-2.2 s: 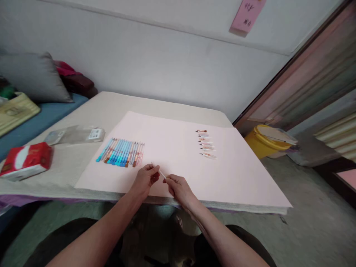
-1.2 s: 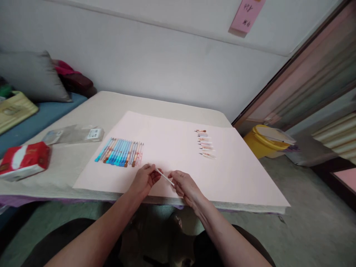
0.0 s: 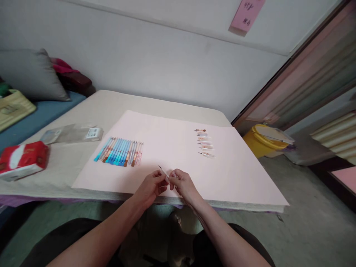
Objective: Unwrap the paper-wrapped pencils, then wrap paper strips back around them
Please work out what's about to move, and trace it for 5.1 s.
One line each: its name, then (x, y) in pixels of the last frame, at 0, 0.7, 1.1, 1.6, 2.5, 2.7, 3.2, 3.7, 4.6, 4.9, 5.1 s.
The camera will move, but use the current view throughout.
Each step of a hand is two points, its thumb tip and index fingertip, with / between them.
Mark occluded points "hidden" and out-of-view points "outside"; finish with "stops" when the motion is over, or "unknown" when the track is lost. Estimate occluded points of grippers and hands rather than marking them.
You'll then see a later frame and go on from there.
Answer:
pink paper-wrapped pencil: (166, 175) (165, 179) (165, 180) (166, 181) (159, 174) (158, 173) (173, 170) (207, 164) (210, 162) stops
right hand: (170, 179)/(171, 180) (172, 173)/(169, 176) (173, 171)/(171, 169) (167, 172)/(166, 171) (164, 180)/(159, 178) (164, 177)/(159, 177) (177, 173)/(173, 174) (211, 167)/(208, 169) (215, 165)/(209, 161) stops

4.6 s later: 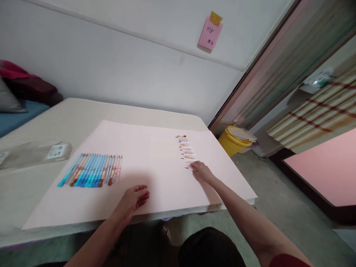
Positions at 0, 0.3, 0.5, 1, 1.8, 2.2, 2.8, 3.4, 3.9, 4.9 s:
pink paper-wrapped pencil: (119, 169) (119, 169) (119, 169) (119, 169) (119, 169) (119, 169) (119, 169) (120, 167) (126, 172) (148, 196)
left hand: (148, 188)/(147, 187) (148, 188)/(147, 187) (148, 188)/(147, 187) (148, 188)/(148, 187) (147, 186)/(147, 185) (147, 188)/(147, 186) (138, 189)/(138, 178) (136, 188)/(128, 175) (134, 188)/(136, 187) (141, 184)/(143, 179)
right hand: (196, 170)/(190, 167) (195, 169)/(190, 165) (196, 169)/(190, 166) (195, 171)/(189, 166) (190, 168)/(188, 167) (155, 193)/(155, 188) (152, 206)/(152, 203) (151, 211)/(150, 206) (149, 194)/(146, 189) (147, 191)/(145, 198)

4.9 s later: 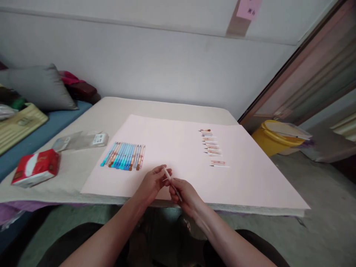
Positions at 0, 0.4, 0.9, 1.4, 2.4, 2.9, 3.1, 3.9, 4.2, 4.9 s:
pink paper-wrapped pencil: (172, 183) (167, 181) (168, 179) (168, 178) (168, 179) (168, 177) (168, 178) (168, 177) (168, 177) (163, 175)
left hand: (165, 171)/(167, 167) (165, 172)/(163, 176) (165, 171)/(165, 169) (167, 174)/(167, 169) (166, 172)/(166, 168) (167, 174)/(168, 169) (167, 173)/(167, 172) (167, 174)/(167, 169) (166, 172)/(167, 170) (153, 163)/(151, 165)

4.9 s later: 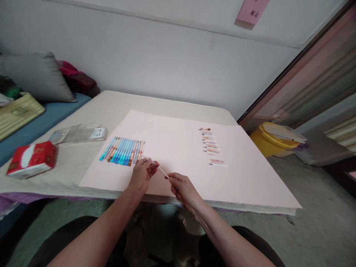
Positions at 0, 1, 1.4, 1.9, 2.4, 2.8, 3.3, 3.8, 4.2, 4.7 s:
left hand: (153, 159)/(152, 161) (149, 159)/(148, 160) (150, 158)/(150, 160) (150, 158)/(150, 160) (150, 158)/(151, 160) (156, 160)/(154, 161) (158, 162)/(156, 165) (156, 164)/(155, 166) (158, 167)/(159, 169) (156, 167)/(157, 168)
right hand: (169, 177)/(165, 178) (170, 178)/(165, 179) (170, 178)/(165, 179) (170, 178)/(165, 179) (170, 178)/(165, 179) (170, 178)/(165, 178) (170, 178)/(166, 179) (177, 180)/(174, 180) (179, 185)/(174, 178) (182, 185)/(177, 182)

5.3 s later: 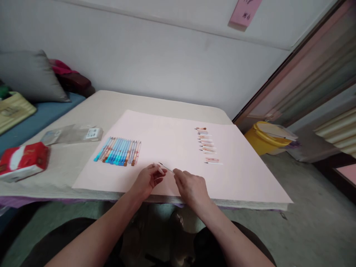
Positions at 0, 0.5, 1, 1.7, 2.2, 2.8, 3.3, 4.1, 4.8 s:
pink paper-wrapped pencil: (168, 169) (163, 172) (156, 168) (167, 179) (162, 174) (165, 172) (209, 170) (212, 168) (211, 168)
left hand: (160, 166)/(160, 170) (165, 173)/(165, 173) (154, 163)/(152, 165) (168, 174)/(169, 176) (168, 178)/(167, 178) (168, 177)/(166, 174) stops
right hand: (177, 176)/(174, 173) (169, 176)/(166, 176) (169, 173)/(165, 173) (165, 172)/(162, 174) (168, 182)/(159, 175) (167, 176)/(162, 171) (214, 174)/(207, 169) (217, 171)/(211, 166) (215, 168)/(212, 166)

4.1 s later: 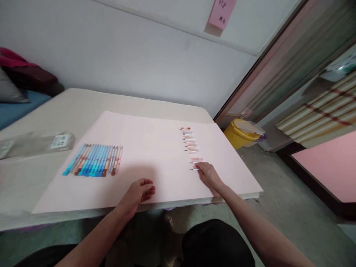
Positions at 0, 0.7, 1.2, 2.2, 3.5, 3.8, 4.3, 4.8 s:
pink paper-wrapped pencil: (119, 159) (119, 159) (119, 159) (119, 159) (148, 173) (159, 178) (146, 184) (148, 180)
left hand: (153, 184)/(152, 183) (153, 183)/(152, 182) (153, 183)/(152, 182) (140, 176)/(141, 172) (151, 186)/(155, 183) (154, 185)/(155, 185) (144, 178)/(145, 178) (144, 178)/(144, 174)
right hand: (200, 170)/(195, 166) (199, 168)/(196, 166) (202, 171)/(198, 168) (154, 188)/(153, 188) (153, 180)/(153, 181) (157, 175)/(155, 175) (146, 185)/(146, 193) (148, 184)/(147, 191)

